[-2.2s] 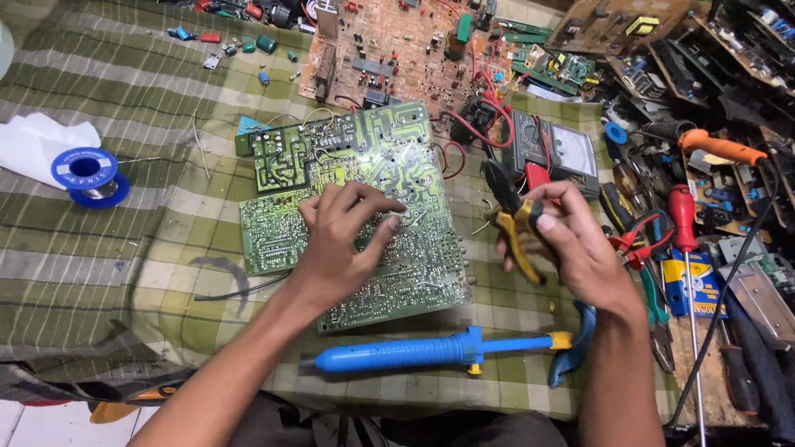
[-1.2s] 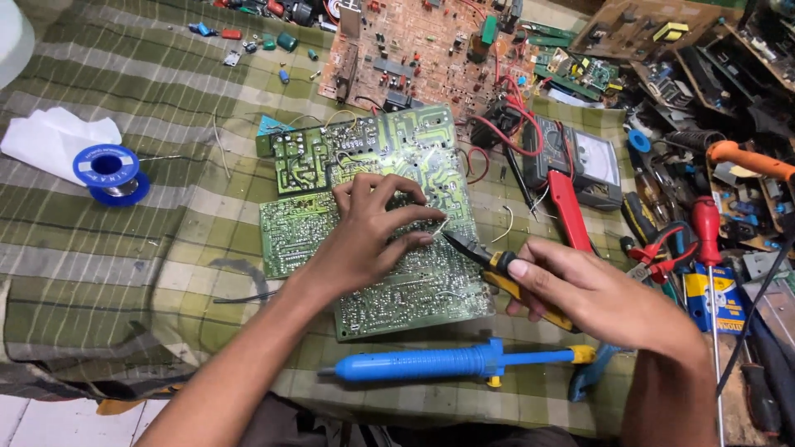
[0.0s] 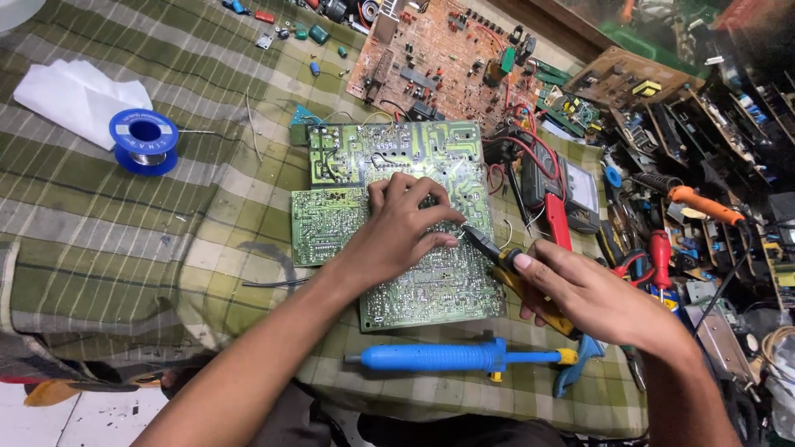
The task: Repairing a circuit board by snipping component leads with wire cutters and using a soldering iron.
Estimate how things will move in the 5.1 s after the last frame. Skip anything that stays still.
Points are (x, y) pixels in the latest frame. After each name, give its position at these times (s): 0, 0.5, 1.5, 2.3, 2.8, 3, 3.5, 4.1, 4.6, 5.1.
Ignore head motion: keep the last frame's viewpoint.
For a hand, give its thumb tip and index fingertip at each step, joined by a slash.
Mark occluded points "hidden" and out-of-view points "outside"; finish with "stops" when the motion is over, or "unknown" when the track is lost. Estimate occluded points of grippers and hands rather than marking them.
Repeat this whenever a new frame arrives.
yellow and black wire cutters: (508, 263) (513, 268) (548, 265) (544, 267) (541, 269) (539, 277) (540, 273) (593, 234) (527, 261) (514, 253)
left hand: (454, 250)/(460, 222) (454, 251)/(461, 223) (458, 249)/(453, 239) (460, 248)/(457, 240) (466, 248)/(462, 231) (464, 243)/(463, 235) (470, 232)/(468, 228) (459, 237)/(462, 225) (464, 236)/(466, 226) (464, 239)/(466, 209)
right hand: (520, 264)/(534, 289) (509, 287)/(524, 266) (553, 299)/(543, 269) (482, 249)/(483, 242) (549, 246)/(550, 245) (534, 284)/(539, 268) (533, 290)/(543, 273) (602, 252)/(583, 243) (529, 285)/(547, 283) (517, 278)/(534, 275)

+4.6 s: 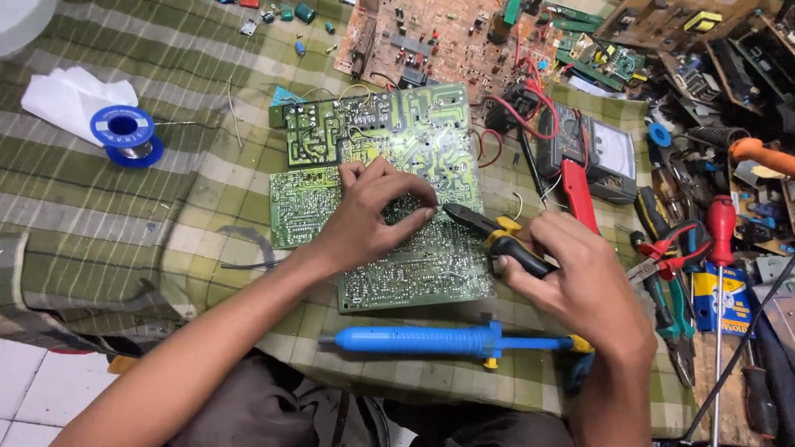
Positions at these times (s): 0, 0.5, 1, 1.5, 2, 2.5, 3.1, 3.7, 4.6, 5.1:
yellow and black wire cutters: (501, 236) (493, 228) (486, 225) (487, 222) (481, 223) (483, 221) (481, 223) (482, 224) (489, 236) (497, 244)
left hand: (433, 212)/(436, 200) (431, 215)/(434, 181) (431, 214)/(430, 175) (431, 211)/(427, 169) (428, 213)/(428, 169) (429, 211)/(429, 167) (428, 212)/(428, 168) (429, 218)/(434, 196) (430, 222)/(437, 206) (432, 231)/(441, 211)
right hand: (507, 263)/(528, 261) (498, 255)/(519, 252) (491, 248)/(513, 248) (494, 247)/(518, 247) (487, 246)/(513, 251) (490, 244)/(515, 245) (488, 245)/(513, 249) (487, 246)/(510, 246) (495, 268)/(506, 221) (503, 273)/(510, 243)

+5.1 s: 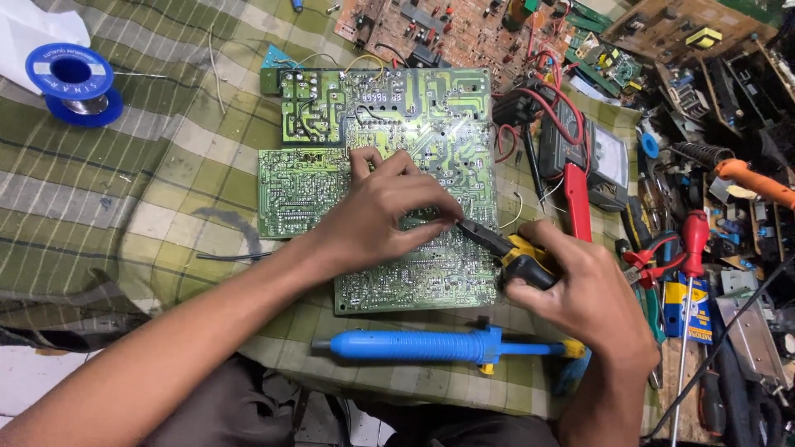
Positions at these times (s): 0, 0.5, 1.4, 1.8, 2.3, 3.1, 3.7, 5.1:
yellow and black wire cutters: (513, 252) (513, 239) (514, 236) (515, 235) (512, 233) (510, 246) (517, 235) (519, 234)
left hand: (449, 235)/(463, 214) (451, 224)/(461, 208) (450, 222)/(459, 204) (449, 224)/(458, 204) (450, 221)/(459, 203) (451, 229)/(459, 212) (453, 223)/(464, 200) (452, 217)/(447, 210)
right hand: (515, 283)/(523, 251) (523, 266)/(550, 270) (516, 259)/(549, 268) (516, 263)/(549, 265) (514, 261)/(546, 263) (513, 279)/(522, 240) (525, 260)/(548, 216) (525, 253)/(564, 266)

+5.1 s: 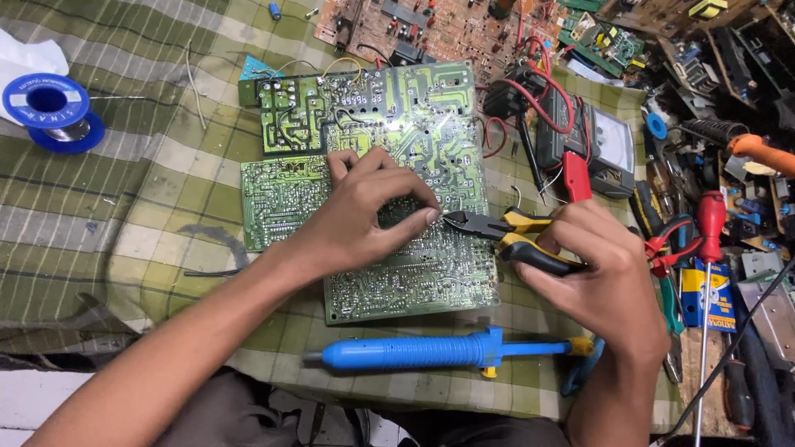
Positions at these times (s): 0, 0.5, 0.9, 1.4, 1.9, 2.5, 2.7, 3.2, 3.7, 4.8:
right hand: (515, 252)/(557, 263) (513, 253)/(553, 262) (518, 249)/(558, 258) (522, 250)/(561, 260) (517, 250)/(555, 260) (512, 250)/(551, 258) (512, 251)/(550, 259) (511, 261)/(553, 269) (513, 256)/(550, 262) (518, 274)/(528, 231)

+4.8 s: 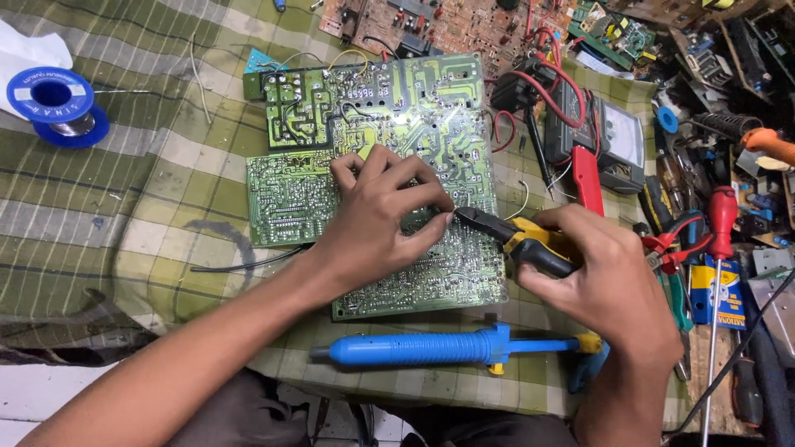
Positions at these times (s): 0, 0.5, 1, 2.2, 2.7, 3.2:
right hand: (527, 270)/(538, 227) (528, 272)/(528, 244) (532, 261)/(566, 271) (524, 252)/(554, 258) stops

